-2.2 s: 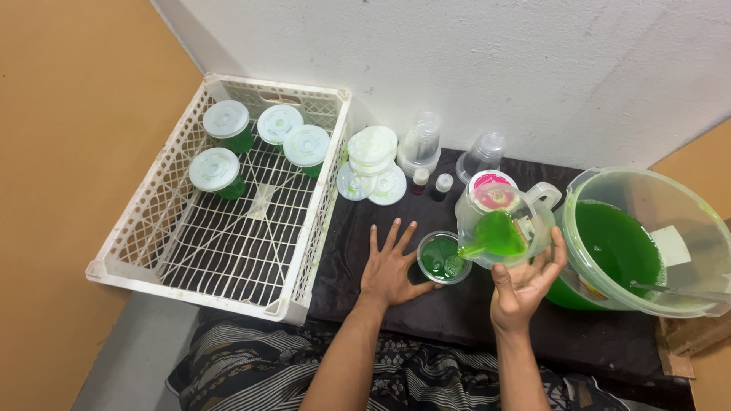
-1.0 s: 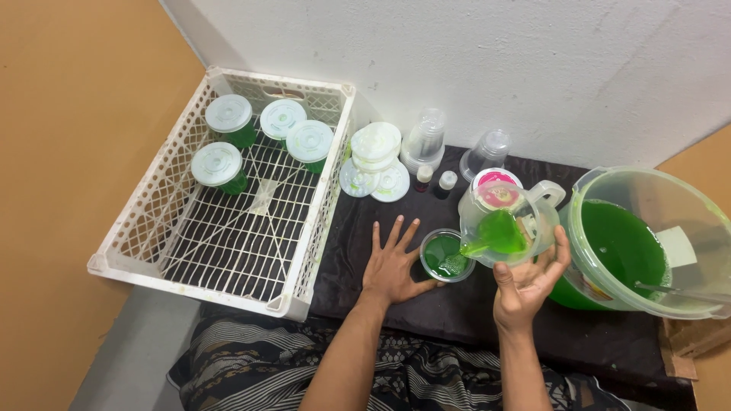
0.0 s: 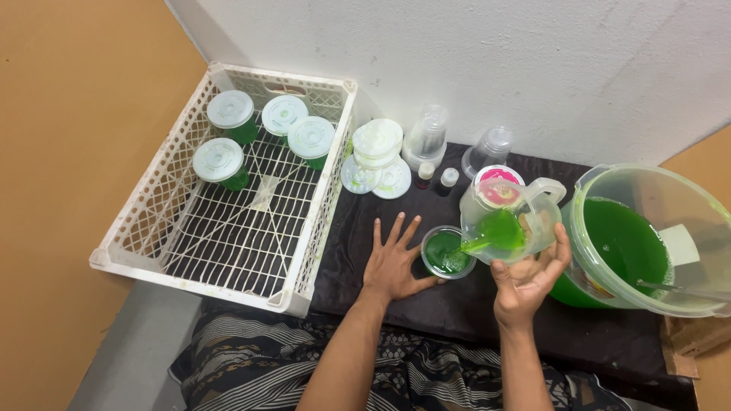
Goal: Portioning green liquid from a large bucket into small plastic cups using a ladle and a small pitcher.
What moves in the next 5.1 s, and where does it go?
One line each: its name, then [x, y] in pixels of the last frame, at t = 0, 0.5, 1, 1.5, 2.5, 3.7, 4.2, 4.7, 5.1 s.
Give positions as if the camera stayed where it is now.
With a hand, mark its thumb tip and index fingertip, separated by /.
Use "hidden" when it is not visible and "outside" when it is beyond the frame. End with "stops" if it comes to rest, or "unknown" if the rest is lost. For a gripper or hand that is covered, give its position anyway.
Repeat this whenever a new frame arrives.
small clear plastic pitcher: [509, 224] [511, 223] [510, 223] [511, 222] [510, 224] [507, 225] [507, 227] [518, 217] [531, 240]
right hand: [492, 255]/[564, 225] [492, 255]/[563, 225] [492, 254]/[564, 226] [491, 254]/[564, 226] [489, 256]/[562, 226] [467, 264]/[539, 235] [467, 264]/[545, 239] [530, 250]/[568, 227] [570, 273]/[554, 232]

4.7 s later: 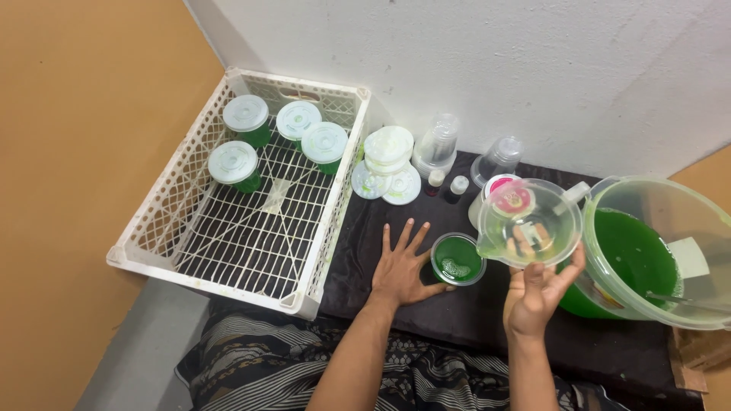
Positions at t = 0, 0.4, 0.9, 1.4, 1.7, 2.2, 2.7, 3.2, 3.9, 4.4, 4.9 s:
small clear plastic pitcher: [529, 226] [541, 249] [548, 251] [500, 240] [481, 249] [424, 191] [416, 219] [401, 221] stops
left hand: [450, 287]/[441, 247] [454, 294]/[442, 244] [438, 281]/[415, 220] [452, 199]/[460, 178] [439, 212]/[434, 227] [389, 199]/[386, 217] [385, 226]/[388, 237] [368, 232]/[370, 239] [407, 269]/[363, 243] stops
right hand: [541, 259]/[579, 237] [581, 282]/[564, 242] [620, 287]/[583, 238] [583, 204]/[505, 199] [551, 194]/[479, 211] [533, 268]/[529, 251] [439, 295]/[479, 251] [441, 294]/[466, 261] [434, 289]/[471, 256] stops

